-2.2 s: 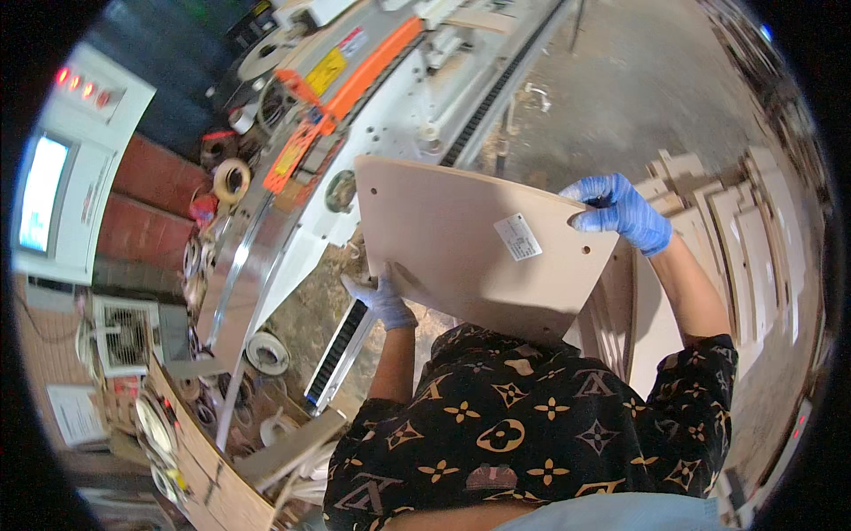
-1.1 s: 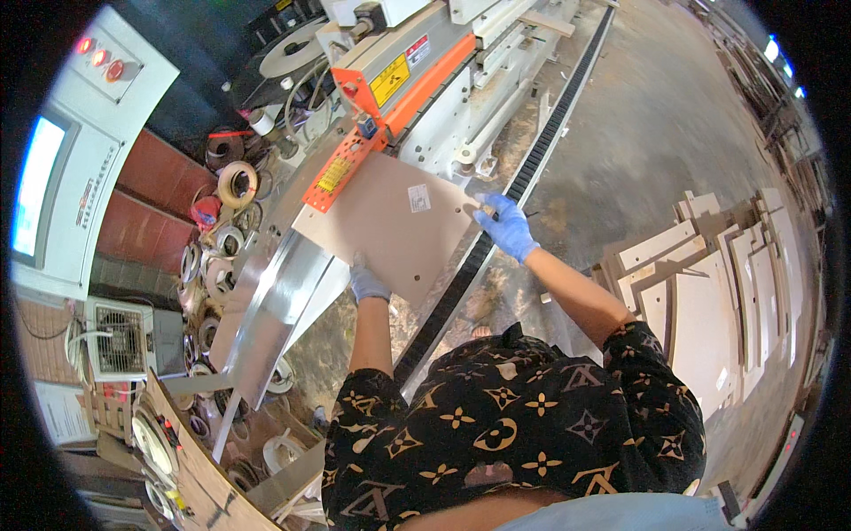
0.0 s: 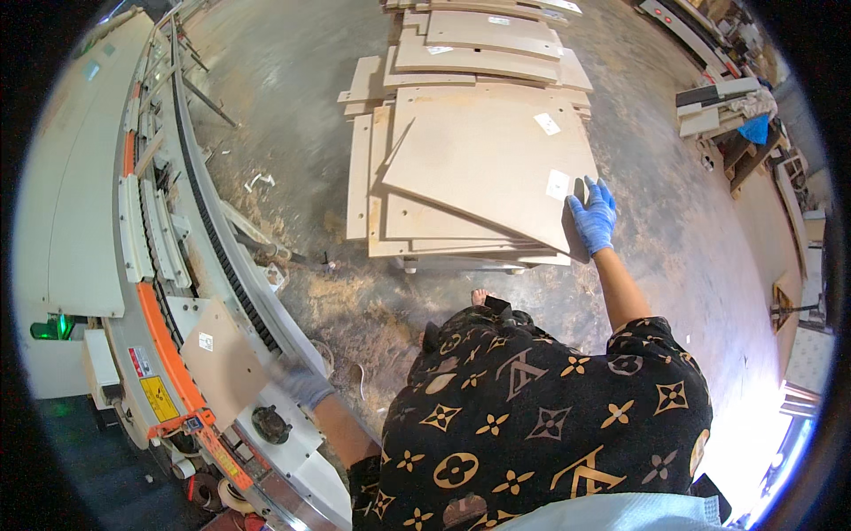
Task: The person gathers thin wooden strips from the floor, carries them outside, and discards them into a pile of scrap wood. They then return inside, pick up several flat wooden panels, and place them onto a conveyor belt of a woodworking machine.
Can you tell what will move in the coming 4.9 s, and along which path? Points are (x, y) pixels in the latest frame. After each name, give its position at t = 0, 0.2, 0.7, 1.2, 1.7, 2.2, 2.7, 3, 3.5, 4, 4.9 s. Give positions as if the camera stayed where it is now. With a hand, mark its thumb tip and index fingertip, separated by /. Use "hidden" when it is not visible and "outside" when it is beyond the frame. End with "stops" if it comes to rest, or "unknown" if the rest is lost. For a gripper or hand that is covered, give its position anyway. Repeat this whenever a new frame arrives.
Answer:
rectangular beige panel with label: (485, 179) (477, 187) (414, 218) (330, 370) (300, 404) (282, 365) (234, 340) (175, 171) stops
rectangular beige panel with label: hidden hidden hidden (484, 174) (484, 174) (484, 174) (479, 163) (473, 163) (411, 246) (300, 420) (237, 344)
left hand: (273, 363)/(276, 357) (394, 271)/(396, 252) (394, 232)/(402, 223) (324, 408)/(319, 403) (286, 444)/(286, 430) (260, 413)/(261, 399) (247, 369)/(250, 358) (397, 277)/(397, 264) (393, 280)/(396, 267) (303, 420)/(306, 416) (237, 365)/(242, 353)
right hand: (573, 197)/(589, 179) (575, 193)/(586, 176) (518, 233)/(518, 210) (449, 247)/(434, 239) (400, 278)/(389, 271) (396, 273)/(386, 263) (537, 174)/(547, 154) (511, 174)/(516, 155) (452, 233)/(437, 212) (416, 261)/(401, 249) (388, 271)/(382, 251)

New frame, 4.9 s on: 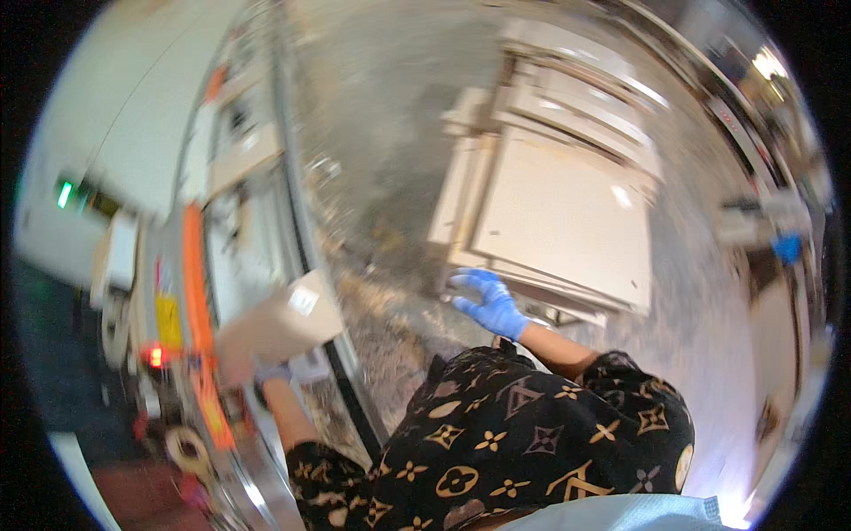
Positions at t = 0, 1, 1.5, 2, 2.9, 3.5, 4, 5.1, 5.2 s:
rectangular beige panel with label: (277, 328) (247, 96) stops
beige panel with drilled holes and label: (585, 101) (583, 101) (596, 121) (574, 218) stops
beige panel with a slot: (576, 119) (576, 119) (576, 119) (576, 119) (567, 125) (562, 147) stops
narrow wooden strip with label and holes: (611, 64) (611, 64) (611, 64) (611, 64) (583, 83) (603, 131) (583, 196) (501, 137) (465, 194)
narrow wooden strip with holes: hidden (632, 73) (632, 73) (632, 73) (591, 99) (581, 178) (544, 211) (544, 211) hidden
left hand: (254, 347)/(262, 336) (331, 323)/(331, 324) (365, 274)/(354, 275) (483, 201)/(470, 183) (527, 120)/(521, 103) (553, 117)/(544, 132) (530, 187)/(527, 194) (474, 190)/(461, 185) (434, 218)/(424, 214)
right hand: (457, 299)/(455, 279) (625, 127)/(624, 134) (627, 171)/(627, 178) (658, 196)/(652, 199) (627, 99)/(621, 100) (634, 176)/(625, 174) (658, 145)/(639, 149) (592, 177)/(573, 149) (566, 202)/(542, 168)

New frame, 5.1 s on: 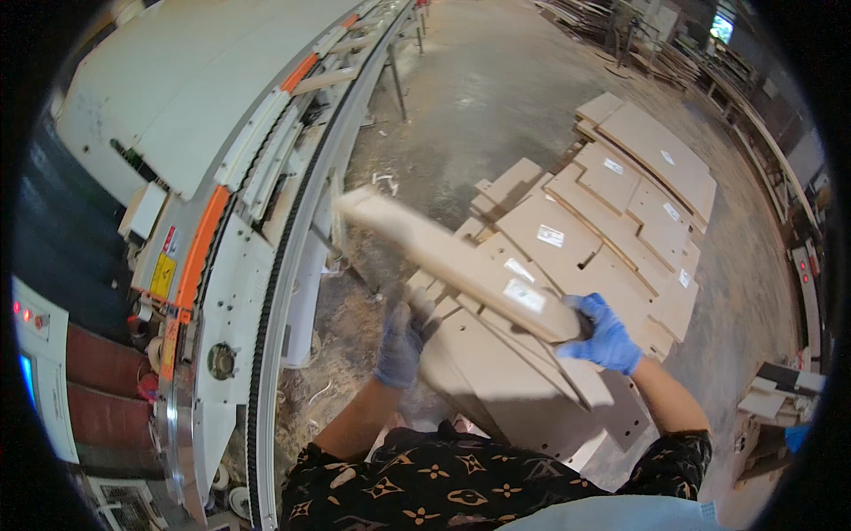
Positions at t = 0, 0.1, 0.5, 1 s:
narrow wooden strip with label and holes: (459, 263) (383, 309) (246, 382) (223, 344)
left hand: (402, 306)/(406, 290) (353, 313)/(358, 299) (243, 369)/(245, 364) (219, 337)/(222, 335)
right hand: (560, 354)/(567, 304) (501, 369)/(507, 313) (326, 408)/(314, 369) (272, 371)/(263, 345)

